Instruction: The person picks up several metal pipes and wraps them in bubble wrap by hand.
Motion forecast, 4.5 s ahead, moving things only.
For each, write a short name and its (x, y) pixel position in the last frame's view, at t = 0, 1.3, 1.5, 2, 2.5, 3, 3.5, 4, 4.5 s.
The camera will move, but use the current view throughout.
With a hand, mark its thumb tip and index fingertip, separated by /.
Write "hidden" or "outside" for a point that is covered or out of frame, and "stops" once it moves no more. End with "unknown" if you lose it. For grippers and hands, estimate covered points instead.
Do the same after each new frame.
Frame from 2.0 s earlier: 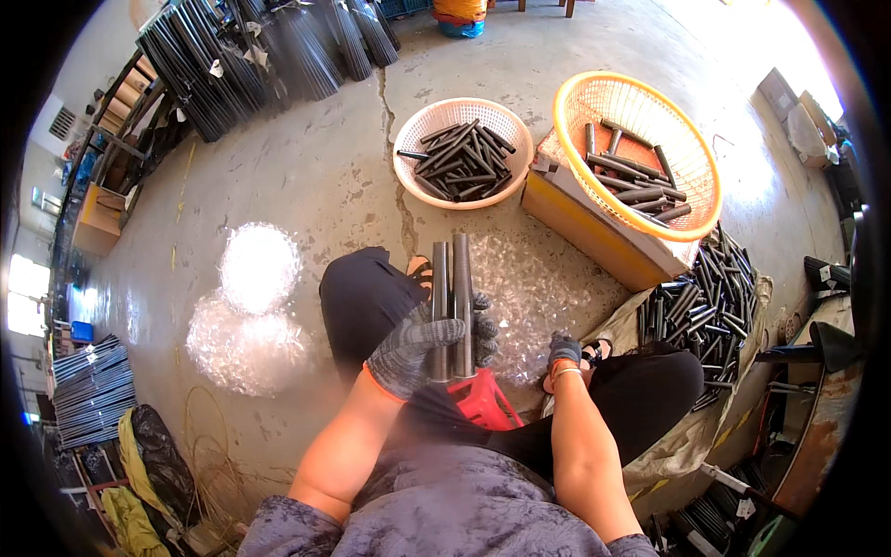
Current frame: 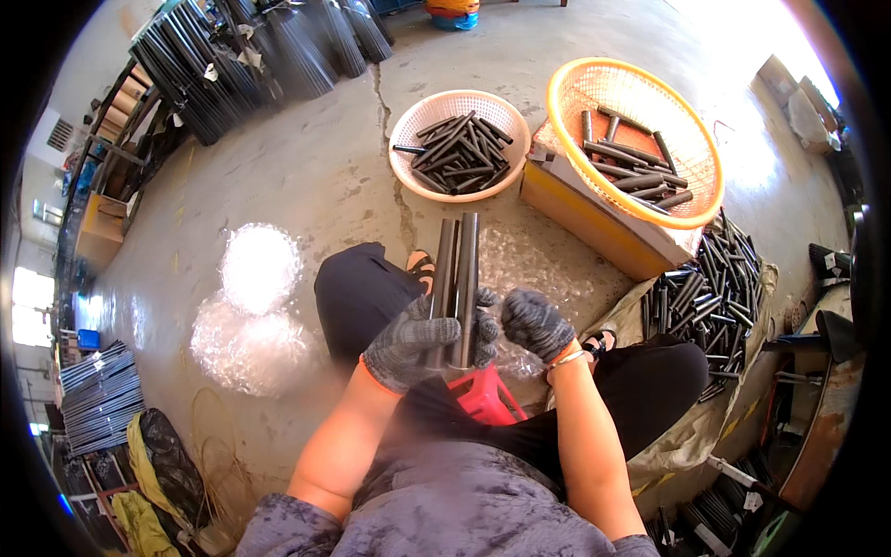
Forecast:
pair of black metal pipes: (455, 290) (447, 289) (453, 283) (448, 284) (440, 282) (447, 280) (443, 278) (419, 286) (425, 313)
left hand: (457, 326)/(486, 298) (450, 329)/(481, 306) (446, 335)/(477, 301) (452, 331)/(486, 304) (448, 335)/(476, 308) (452, 341)/(483, 314) (452, 339)/(481, 314) (457, 335)/(476, 321) (468, 341)/(483, 317)
right hand: (503, 313)/(503, 307) (472, 332)/(460, 314) (539, 298)/(537, 307) (475, 322)/(464, 296) (547, 295)/(558, 285) (543, 300)/(544, 307) (472, 333)/(465, 299) (535, 301)/(550, 289) (510, 319)/(506, 328)

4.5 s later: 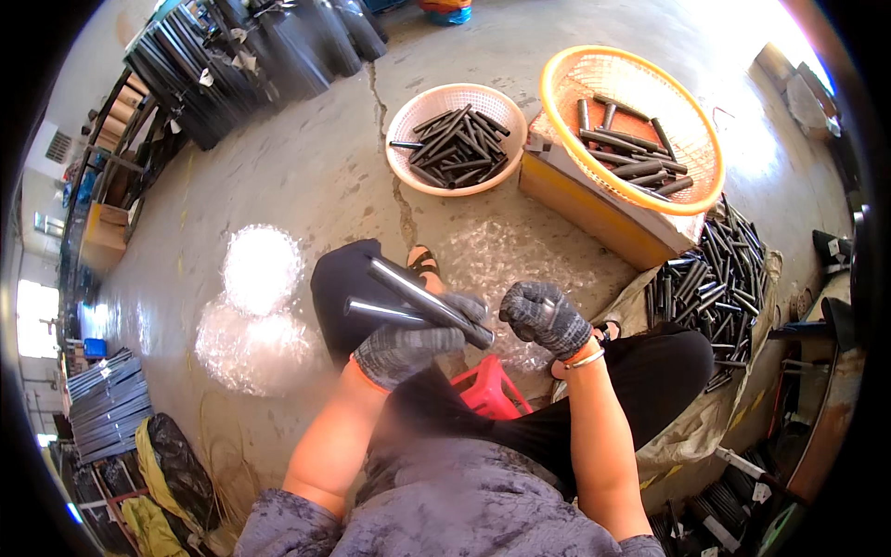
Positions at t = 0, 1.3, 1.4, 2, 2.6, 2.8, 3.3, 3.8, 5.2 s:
pair of black metal pipes: (416, 308) (296, 229) (345, 221) (411, 259) (398, 236) (370, 219) (359, 229) (321, 224) (399, 237)
left hand: (461, 335)/(476, 309) (338, 208)/(348, 193) (365, 209)/(372, 192) (440, 254)/(442, 242) (425, 233)/(433, 215) (395, 215)/(405, 198) (388, 226)/(395, 208) (337, 216)/(348, 198) (421, 231)/(432, 218)
right hand: (506, 312)/(502, 321) (541, 283)/(539, 286) (563, 291)/(566, 292) (502, 283)/(497, 292) (494, 285)/(511, 227) (494, 273)/(488, 276) (518, 276)/(543, 244) (545, 290)/(546, 293) (593, 263)/(590, 272)

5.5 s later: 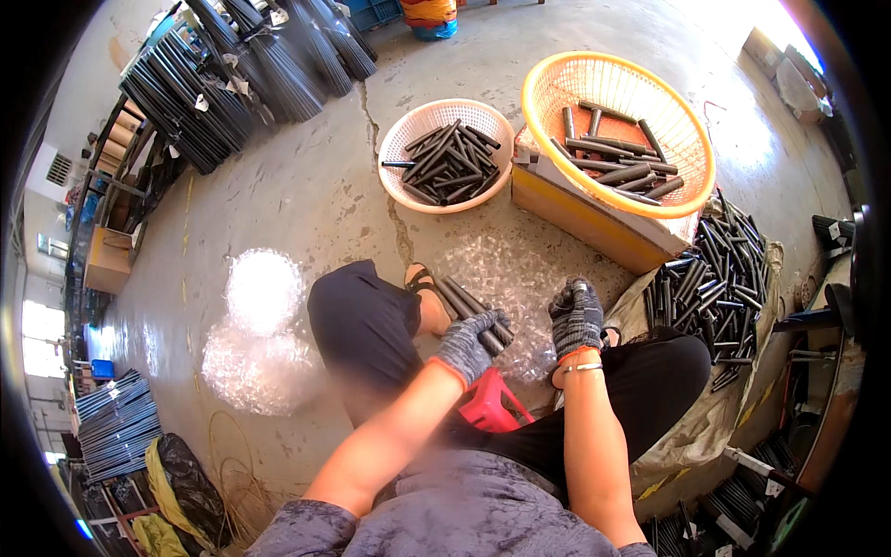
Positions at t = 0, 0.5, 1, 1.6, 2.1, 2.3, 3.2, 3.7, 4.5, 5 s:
left hand: (488, 307)/(489, 306) (490, 260)/(488, 236) (492, 277)/(493, 262) (522, 322)/(518, 272) (472, 252)/(469, 234) (478, 315)/(489, 246) (529, 306)/(532, 288) (515, 302)/(514, 270) (447, 273)/(453, 247) (469, 288)/(473, 257)
right hand: (577, 279)/(577, 289) (569, 269)/(532, 270) (571, 272)/(538, 267) (551, 281)/(557, 257) (587, 272)/(600, 262) (603, 272)/(614, 263) (601, 282)/(552, 253) (556, 278)/(570, 257) (589, 268)/(605, 261) (602, 263)/(585, 231)

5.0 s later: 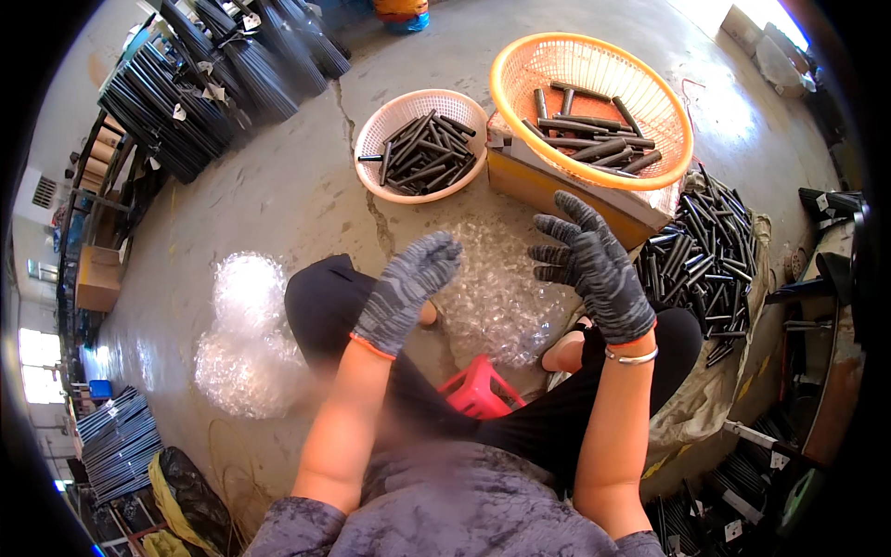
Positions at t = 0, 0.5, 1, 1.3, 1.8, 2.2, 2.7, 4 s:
pair of black metal pipes: hidden hidden hidden (568, 146) (547, 127) (499, 198) (498, 242) (486, 244)
left hand: (446, 271)/(449, 240) (521, 286)/(513, 234) (584, 167)/(588, 134) (577, 182)/(573, 154) (533, 162)/(530, 128) (489, 233)/(489, 188) (499, 234)/(503, 203) (509, 235)/(516, 185)
right hand: (578, 236)/(560, 207) (556, 270)/(556, 239) (540, 264)/(542, 243) (549, 252)/(549, 232) (558, 213)/(572, 193) (542, 202)/(543, 204) (504, 233)/(507, 219) (504, 211)/(507, 193)

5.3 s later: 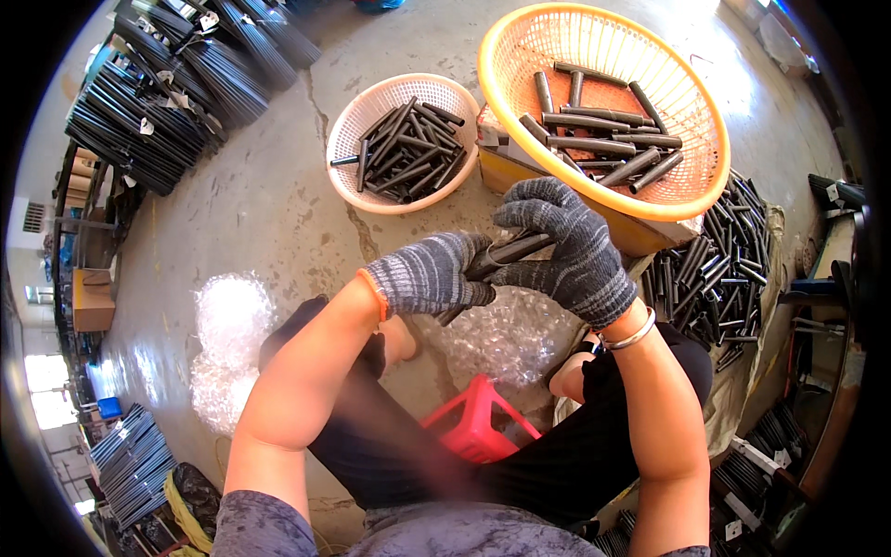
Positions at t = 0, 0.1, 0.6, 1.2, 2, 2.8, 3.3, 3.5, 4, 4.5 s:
pair of black metal pipes: (487, 267) (496, 268) (497, 265) (497, 274) (451, 320) (451, 290) (428, 296) (421, 269) (443, 246) (434, 257)
left hand: (491, 294)/(494, 271) (494, 293)/(497, 268) (494, 297)/(504, 276) (482, 317)/(507, 281) (476, 353)/(498, 329) (478, 305)/(514, 207) (469, 234)/(502, 222) (431, 198)/(470, 192) (431, 188)/(457, 184) (452, 188)/(468, 193)
right hand: (510, 270)/(516, 222) (517, 268)/(518, 229) (601, 177)/(601, 172) (540, 281)/(537, 223) (537, 290)/(532, 273) (538, 250)/(526, 223) (548, 266)/(553, 260) (587, 289)/(588, 283) (480, 236)/(462, 213) (535, 323)/(539, 313)

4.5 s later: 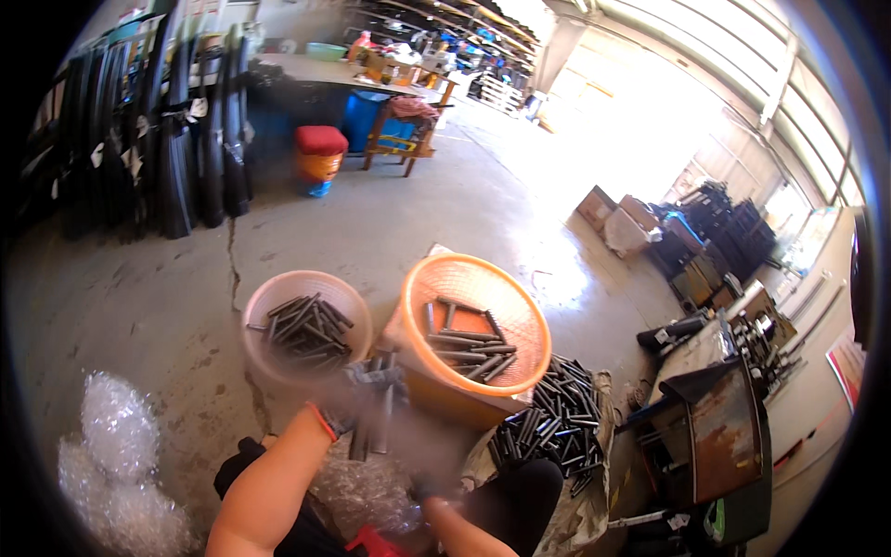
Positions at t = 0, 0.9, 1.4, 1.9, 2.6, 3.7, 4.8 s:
pair of black metal pipes: (373, 411) (389, 407) (378, 403) (378, 403) (378, 398) (382, 371) (392, 367)
left hand: (391, 372)/(395, 376) (407, 382)/(412, 387) (395, 388)/(399, 391) (396, 385)/(400, 385) (388, 390)/(391, 388) (395, 382)/(401, 379) (398, 382)/(404, 380)
right hand: (404, 478)/(405, 472) (405, 468)/(413, 453) (381, 465)/(382, 462) (388, 394)/(378, 385) (395, 395)/(387, 377) (391, 501)/(382, 492) (382, 443)/(386, 429)

